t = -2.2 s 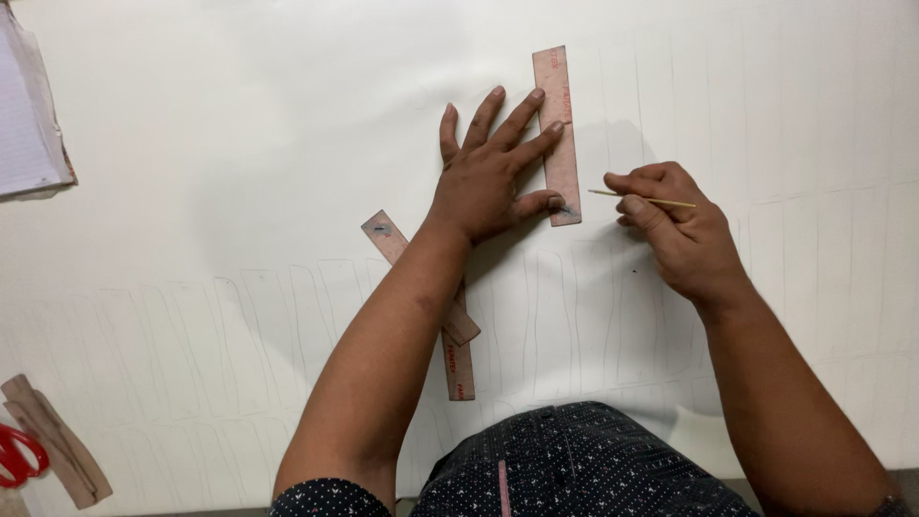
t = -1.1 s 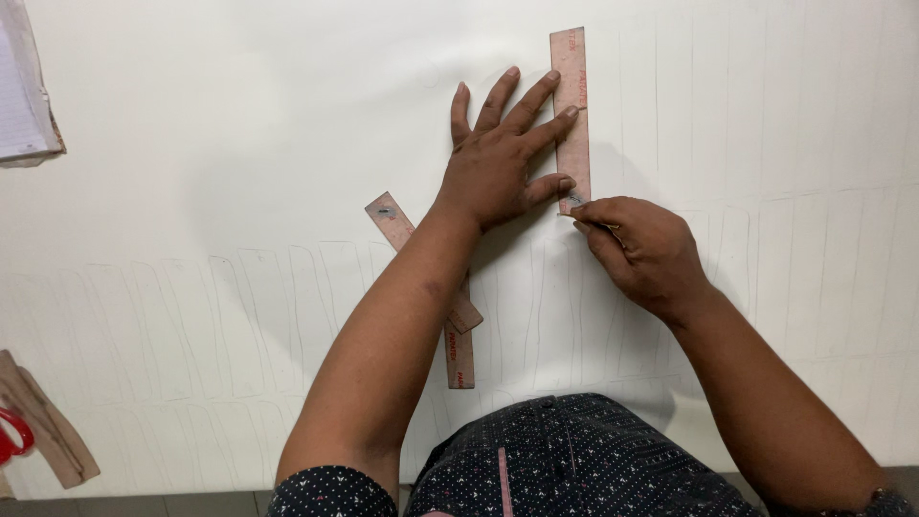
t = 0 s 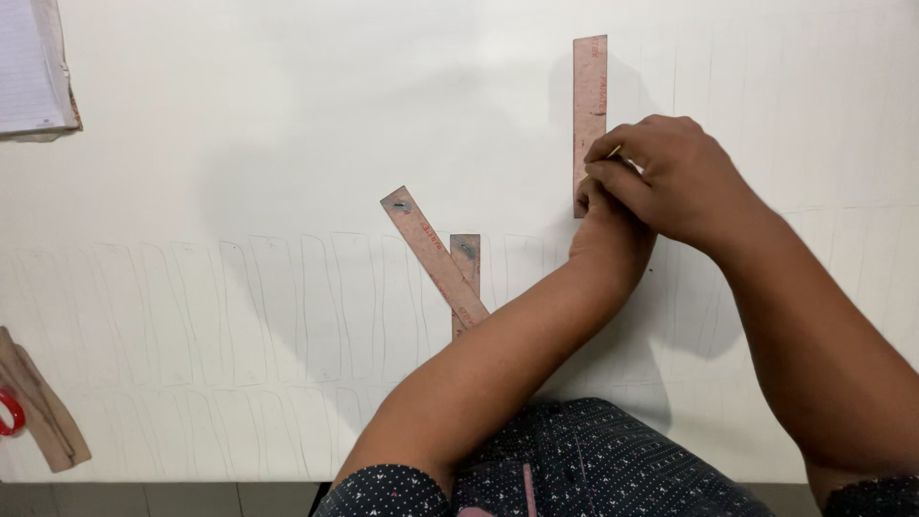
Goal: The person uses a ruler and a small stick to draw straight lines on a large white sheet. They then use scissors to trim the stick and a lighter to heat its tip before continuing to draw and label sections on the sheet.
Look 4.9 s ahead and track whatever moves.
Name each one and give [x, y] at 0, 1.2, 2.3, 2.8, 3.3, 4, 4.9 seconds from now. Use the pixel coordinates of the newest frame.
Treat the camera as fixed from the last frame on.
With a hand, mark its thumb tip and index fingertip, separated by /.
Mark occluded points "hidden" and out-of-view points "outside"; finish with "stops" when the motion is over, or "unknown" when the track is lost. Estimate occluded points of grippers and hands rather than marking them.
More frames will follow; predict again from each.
long pinkish-brown ruler strip: [590, 126] [593, 133] [590, 131] [540, 135] [549, 141] [551, 140] [560, 133]
thin yellow marking stick: [609, 155] [610, 33] [637, 29] [637, 113] hidden hidden hidden
left hand: [602, 227]/[610, 207] [612, 181]/[603, 193] [611, 182]/[605, 184] [532, 194]/[528, 135] [544, 206]/[541, 143] [545, 201]/[540, 143] [554, 196]/[555, 140]
right hand: [600, 169]/[601, 161] [595, 23]/[595, 33] [635, 17]/[631, 21] [647, 120]/[628, 103] [613, 142]/[596, 113] [566, 200]/[577, 134] [615, 172]/[600, 161]

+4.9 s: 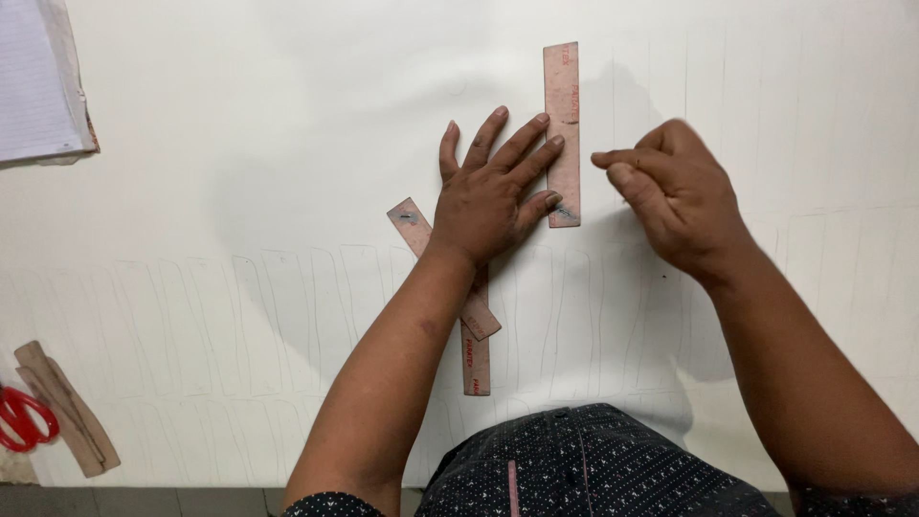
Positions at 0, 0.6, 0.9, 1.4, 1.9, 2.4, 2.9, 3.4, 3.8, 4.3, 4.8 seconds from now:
long pinkish-brown ruler strip: [563, 135] [573, 126] [570, 128] [551, 130] [557, 127] [562, 124] [560, 126] [564, 126] [561, 127] [560, 128] [462, 136]
thin yellow marking stick: hidden [593, 225] [585, 230] [590, 195] [596, 155] [577, 154] [582, 113] [581, 32] [573, 27] [604, 21] [551, 149]
left hand: [560, 199]/[559, 143] [571, 190]/[569, 133] [567, 189]/[566, 133] [563, 191]/[562, 139] [611, 198]/[611, 180] [594, 230]/[601, 210] [593, 227]/[599, 187] [598, 190]/[594, 159] [607, 181]/[589, 155] [602, 187]/[610, 151] [499, 220]/[491, 181]
right hand: [619, 171]/[604, 161] [600, 236]/[597, 229] [586, 236]/[581, 226] [563, 212]/[563, 202] [584, 162]/[590, 157] [563, 175]/[565, 173] [564, 123]/[567, 120] [555, 27]/[560, 31] [544, 7]/[554, 17] [582, 2]/[592, 16] [641, 152]/[622, 143]

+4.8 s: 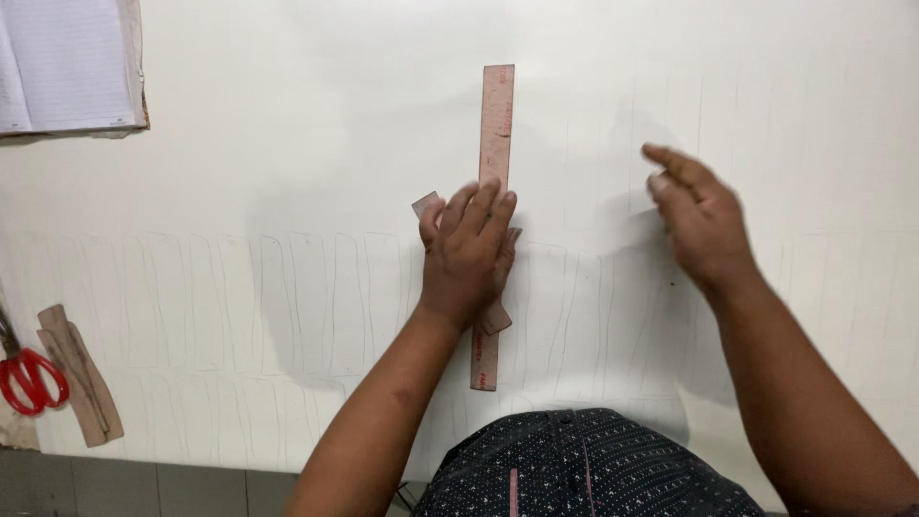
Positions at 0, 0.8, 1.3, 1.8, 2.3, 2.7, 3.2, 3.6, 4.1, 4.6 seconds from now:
thin yellow marking stick: [572, 169] [497, 310] [475, 329] [337, 394] hidden hidden hidden hidden hidden hidden
red-handled scissors: [22, 362] [22, 362] [22, 362] [22, 362] [22, 362] [132, 302] [287, 255] [134, 326] [59, 369] [106, 339]
left hand: [515, 234]/[511, 196] [455, 311]/[468, 311] [479, 352]/[478, 334] [322, 414]/[328, 402] [219, 410]/[226, 399] [181, 366]/[189, 363] [150, 289]/[161, 287] [61, 272]/[75, 260] [20, 309]/[57, 296] [61, 290]/[85, 280]
right hand: [659, 181]/[641, 170] [539, 312]/[534, 305] [491, 317]/[482, 300] [357, 379]/[353, 369] [287, 239]/[293, 233] [286, 239]/[306, 200] [395, 230]/[431, 204] [313, 296]/[327, 258] [239, 333]/[261, 303] [238, 314]/[262, 280]

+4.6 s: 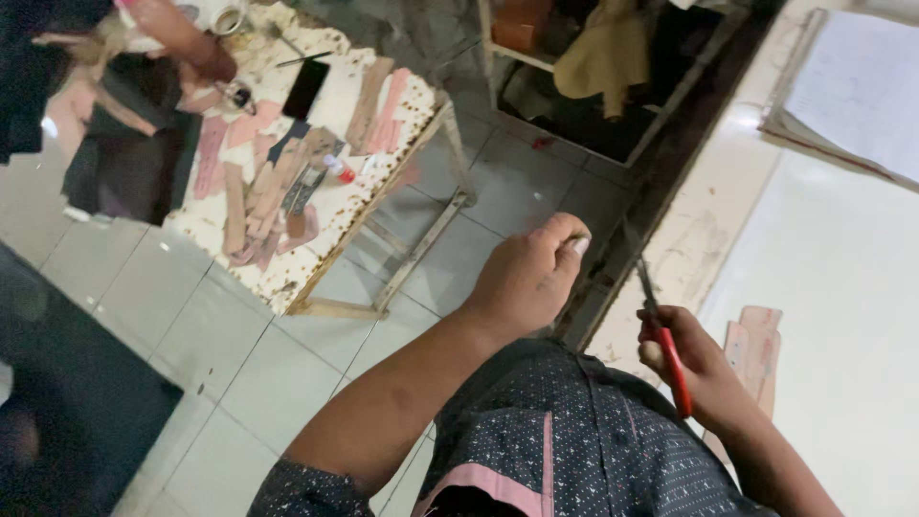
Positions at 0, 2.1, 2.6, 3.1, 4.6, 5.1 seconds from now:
thin yellow marking stick: hidden hidden hidden [643, 341] [775, 340] [775, 340]
red-handled scissors: [659, 330] hidden [782, 329] [688, 297] [659, 383] [639, 414]
left hand: [576, 249]/[579, 248] [351, 214]/[348, 206] [443, 250]/[440, 234] [618, 341]/[620, 336] [619, 290]/[630, 292] [628, 312]/[626, 322]

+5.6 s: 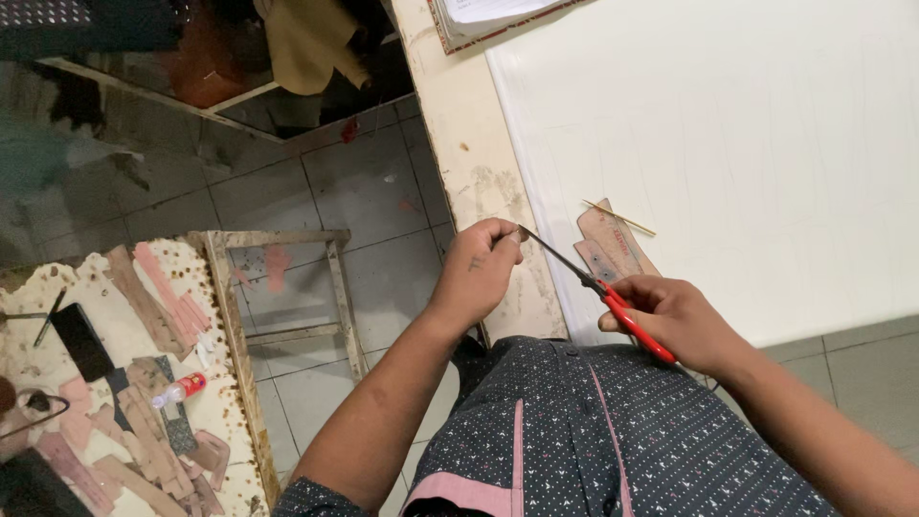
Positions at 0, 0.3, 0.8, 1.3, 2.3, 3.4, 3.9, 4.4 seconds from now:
thin yellow marking stick: [620, 218] [620, 218] [620, 218] [620, 218] [620, 218] [620, 218] [551, 266] [532, 257]
red-handled scissors: [600, 290] [599, 298] [597, 311] [589, 330] [592, 277] [625, 230] [608, 247] [626, 291]
left hand: [515, 236]/[523, 240] [535, 244]/[527, 253] [534, 257]/[525, 262] [503, 290]/[514, 283] [503, 257]/[511, 242] [538, 255]/[538, 253] [573, 265]/[569, 265] [532, 276]/[530, 271]
right hand: [600, 321]/[608, 302] [601, 328]/[600, 307] [598, 341]/[601, 323] [599, 359]/[603, 341] [588, 303]/[605, 305] [631, 252]/[646, 230] [597, 296]/[605, 261] [612, 319]/[625, 312]

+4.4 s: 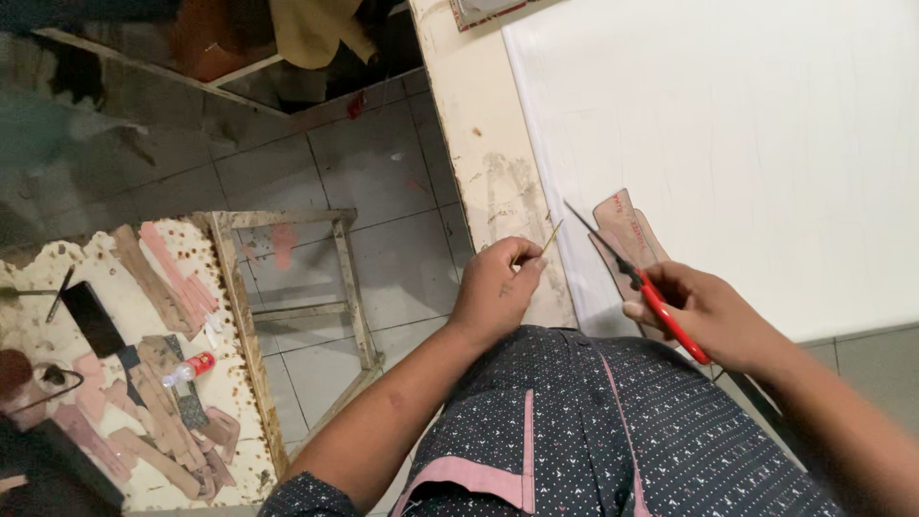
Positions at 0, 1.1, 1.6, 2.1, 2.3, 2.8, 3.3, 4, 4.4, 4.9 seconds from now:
thin yellow marking stick: [544, 247] [536, 254] [535, 256] [536, 255] [536, 257] [527, 274] [539, 261] [555, 243] [550, 246] [594, 221]
red-handled scissors: [636, 277] [624, 299] [622, 302] [624, 302] [624, 303] [613, 325] [655, 306] [618, 283] [620, 280] [639, 210]
left hand: [541, 261]/[539, 255] [527, 272]/[526, 266] [525, 275]/[525, 267] [526, 276]/[526, 270] [527, 276]/[527, 270] [517, 297]/[518, 294] [487, 328]/[481, 332] [553, 230]/[548, 223] [539, 220]/[537, 218] [584, 235]/[582, 230]
right hand: [621, 306]/[634, 298] [620, 322]/[632, 323] [618, 325]/[632, 331] [623, 324]/[635, 329] [620, 326]/[633, 328] [623, 352]/[623, 346] [646, 323]/[659, 329] [610, 309]/[619, 311] [608, 315]/[626, 304] [618, 235]/[607, 230]

